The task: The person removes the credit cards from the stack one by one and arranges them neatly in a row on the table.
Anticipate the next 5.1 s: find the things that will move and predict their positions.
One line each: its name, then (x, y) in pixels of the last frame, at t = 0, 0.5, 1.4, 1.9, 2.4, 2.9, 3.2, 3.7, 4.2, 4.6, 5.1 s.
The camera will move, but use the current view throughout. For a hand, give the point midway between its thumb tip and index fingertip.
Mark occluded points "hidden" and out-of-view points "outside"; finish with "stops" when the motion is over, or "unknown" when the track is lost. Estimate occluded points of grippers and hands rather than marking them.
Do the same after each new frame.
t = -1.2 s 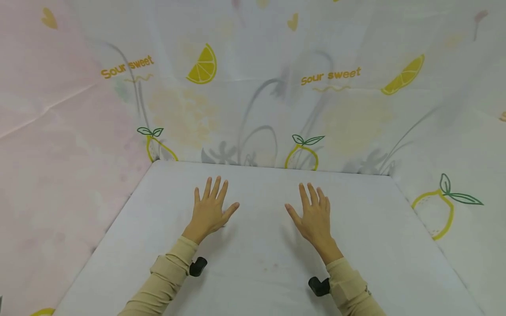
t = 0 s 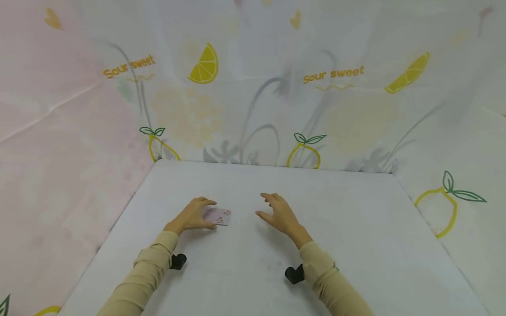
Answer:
pink credit card: (217, 216) (217, 216) (217, 216) (218, 216) (223, 205) (222, 192) (221, 194) stops
left hand: (211, 216) (210, 218) (208, 218) (208, 218) (214, 205) (213, 194) stops
right hand: (254, 205) (227, 213) (217, 219) (216, 219) (222, 206) (222, 195) stops

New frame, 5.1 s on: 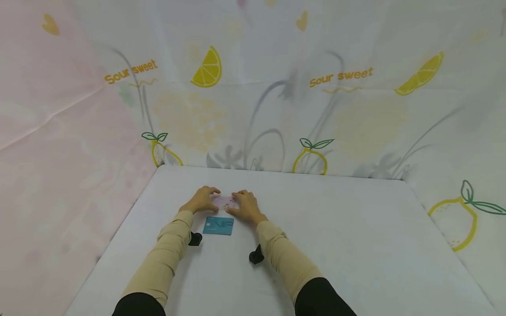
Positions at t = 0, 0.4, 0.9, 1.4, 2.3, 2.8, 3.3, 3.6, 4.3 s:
blue credit card: (218, 226) (218, 226) (218, 226) (218, 226) (219, 225) (219, 225) (218, 223) (220, 222) (228, 214)
left hand: (214, 203) (214, 205) (211, 223) (211, 227) (212, 226) (212, 226) (212, 226) (212, 224) (221, 217)
right hand: (224, 202) (223, 204) (220, 223) (220, 229) (221, 228) (221, 228) (222, 226) (222, 224) (231, 217)

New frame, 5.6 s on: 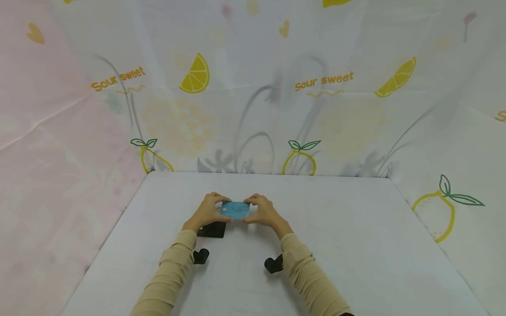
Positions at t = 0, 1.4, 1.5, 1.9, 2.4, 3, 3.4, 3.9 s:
blue credit card: (235, 210) (245, 205) (244, 206) stops

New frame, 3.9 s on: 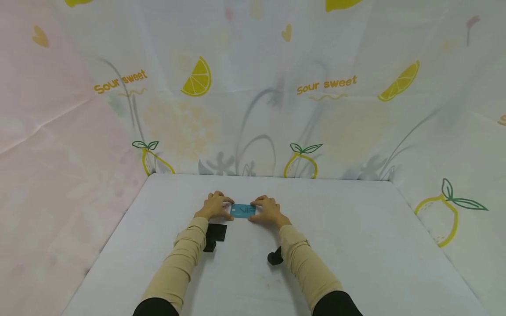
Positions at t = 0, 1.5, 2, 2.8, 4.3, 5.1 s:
left hand: (229, 211) (221, 215) (213, 219) (207, 229) (206, 233) (206, 234)
right hand: (245, 212) (242, 209) (239, 211) (231, 218) (219, 236) (218, 236)

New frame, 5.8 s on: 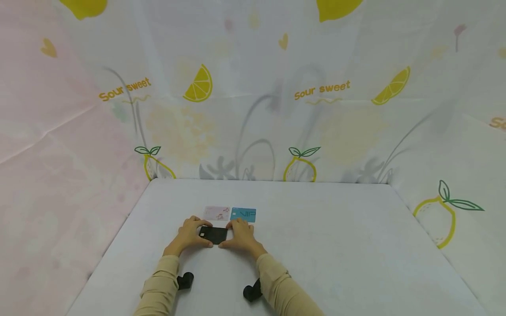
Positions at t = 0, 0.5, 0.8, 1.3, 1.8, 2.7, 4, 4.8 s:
black credit card: (213, 235) (213, 234) (212, 235) (211, 235) (211, 235) (215, 233) (227, 233) (235, 233)
left hand: (207, 237) (206, 237) (206, 237) (206, 238) (205, 236) (210, 234) (221, 236) (230, 236)
right hand: (218, 238) (217, 238) (216, 238) (216, 237) (215, 236) (219, 235) (230, 236) (239, 236)

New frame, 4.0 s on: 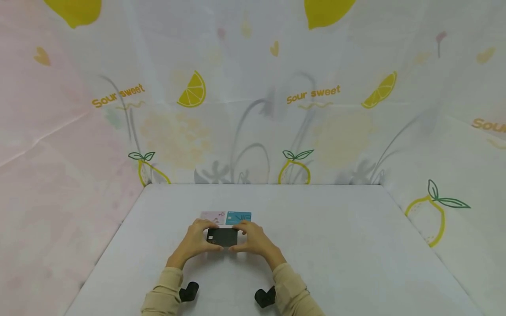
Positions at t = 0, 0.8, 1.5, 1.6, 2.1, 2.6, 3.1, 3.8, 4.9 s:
black credit card: (222, 237) (231, 237) (236, 237) (237, 237) (242, 238) (247, 237) (251, 237) (257, 236) (265, 235)
left hand: (216, 240) (225, 240) (231, 240) (232, 240) (237, 240) (242, 240) (245, 239) (252, 238) (260, 238)
right hand: (226, 240) (235, 240) (241, 240) (242, 240) (247, 240) (251, 240) (254, 240) (262, 238) (270, 238)

